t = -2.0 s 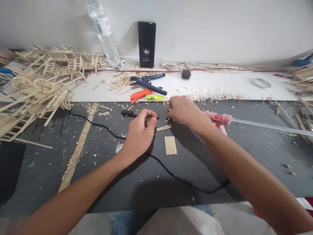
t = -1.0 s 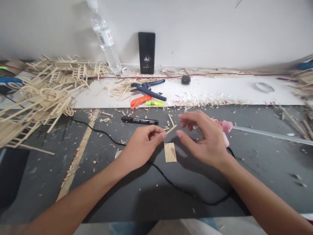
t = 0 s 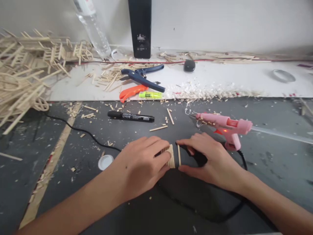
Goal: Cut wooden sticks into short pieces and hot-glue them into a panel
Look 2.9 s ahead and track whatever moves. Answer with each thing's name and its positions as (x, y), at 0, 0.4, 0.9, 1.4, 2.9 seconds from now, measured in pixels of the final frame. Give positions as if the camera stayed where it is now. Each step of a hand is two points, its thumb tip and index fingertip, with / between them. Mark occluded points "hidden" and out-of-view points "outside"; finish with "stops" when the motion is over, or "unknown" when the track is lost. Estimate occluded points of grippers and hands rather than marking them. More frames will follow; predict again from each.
short wooden stick: (179, 155) (175, 153) stops
left hand: (168, 162)/(168, 161) (165, 165)/(171, 161) (165, 164)/(169, 165) (165, 162)/(167, 165) (161, 161)/(166, 164)
right hand: (181, 162)/(178, 145) (176, 163)/(174, 145) (175, 166)/(172, 147) (180, 163)/(175, 146) (180, 160)/(176, 150)

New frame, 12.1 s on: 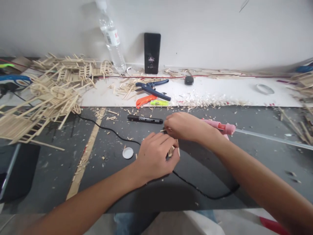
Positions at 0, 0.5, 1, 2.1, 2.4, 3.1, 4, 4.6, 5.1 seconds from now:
short wooden stick: (164, 131) (173, 131) (177, 145) (182, 148) stops
left hand: (175, 149)/(176, 152) (177, 134)/(174, 131) (182, 140)/(180, 144) (174, 153)/(175, 151) (175, 152)/(176, 151) (174, 151)/(174, 152) (175, 150)/(175, 152) (175, 151)/(175, 152) (172, 155)/(176, 152)
right hand: (173, 130)/(174, 135) (174, 136)/(175, 141) (179, 156)/(176, 135) (187, 154)/(184, 145) unknown

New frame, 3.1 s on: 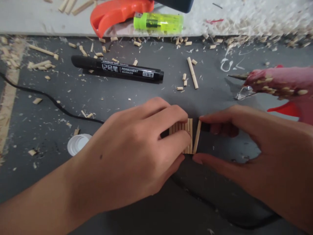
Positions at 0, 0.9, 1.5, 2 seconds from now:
left hand: (183, 146)/(182, 143) (185, 145)/(182, 144) (184, 147)/(183, 145) (177, 153)/(186, 143)
right hand: (199, 141)/(207, 128) (198, 150)/(207, 128) (199, 147)/(199, 126) (204, 146)/(202, 134)

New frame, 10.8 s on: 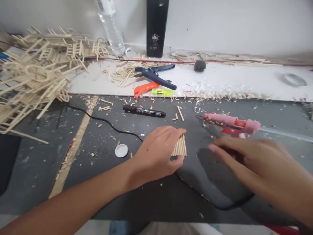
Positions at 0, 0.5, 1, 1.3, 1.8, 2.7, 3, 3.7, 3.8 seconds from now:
short wooden stick: (180, 113) (179, 111) (172, 130) (179, 142) (185, 152) (188, 144) stops
left hand: (180, 154)/(185, 133) (174, 140)/(175, 134) (184, 129)/(183, 134) (189, 136)/(189, 146) (196, 152)/(195, 157) (177, 152)/(182, 151) stops

